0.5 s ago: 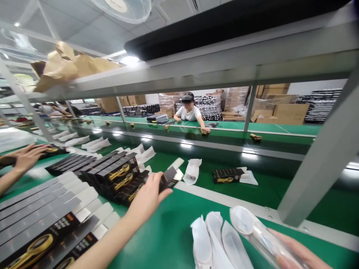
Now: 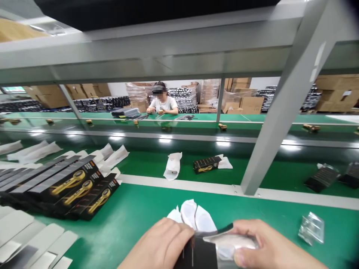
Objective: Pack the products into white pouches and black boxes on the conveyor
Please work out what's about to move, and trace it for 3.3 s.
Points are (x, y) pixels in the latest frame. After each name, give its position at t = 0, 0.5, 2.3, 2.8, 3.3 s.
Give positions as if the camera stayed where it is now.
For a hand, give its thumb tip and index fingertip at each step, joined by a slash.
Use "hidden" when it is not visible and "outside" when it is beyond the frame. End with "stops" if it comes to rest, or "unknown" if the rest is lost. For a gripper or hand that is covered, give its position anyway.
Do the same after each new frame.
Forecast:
white pouched product with clear tray: (233, 247) (216, 226) hidden hidden hidden
black and gold box: (196, 253) (185, 225) (194, 169) stops
clear plastic tray: (311, 228) (311, 228) (306, 232) (292, 252) (279, 241)
left hand: outside/(197, 232) (182, 238)/(183, 211) unknown
right hand: (235, 258)/(225, 246) (216, 220)/(207, 207) (287, 214)/(285, 205) (316, 249)/(310, 254) (298, 257)/(303, 268)

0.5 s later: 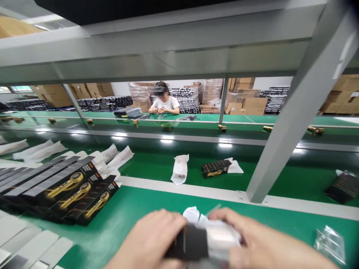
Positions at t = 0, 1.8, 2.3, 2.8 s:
black and gold box: (188, 244) (198, 176) stops
clear plastic tray: (330, 245) (321, 247) outside (291, 255)
right hand: (223, 234)/(212, 217) (299, 224)/(296, 214) outside outside

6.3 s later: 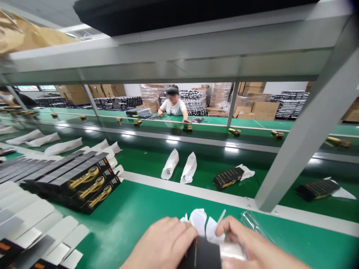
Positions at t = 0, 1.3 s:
black and gold box: (199, 254) (159, 163)
left hand: (192, 257)/(196, 233) (210, 191)/(212, 196)
right hand: (228, 240)/(215, 219) (258, 243)/(254, 236)

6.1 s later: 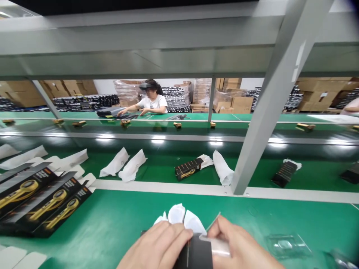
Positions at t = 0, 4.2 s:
black and gold box: (194, 253) (198, 171)
left hand: outside/(198, 236) (182, 264)/(189, 242)
right hand: (212, 261)/(211, 245) outside/(207, 246)

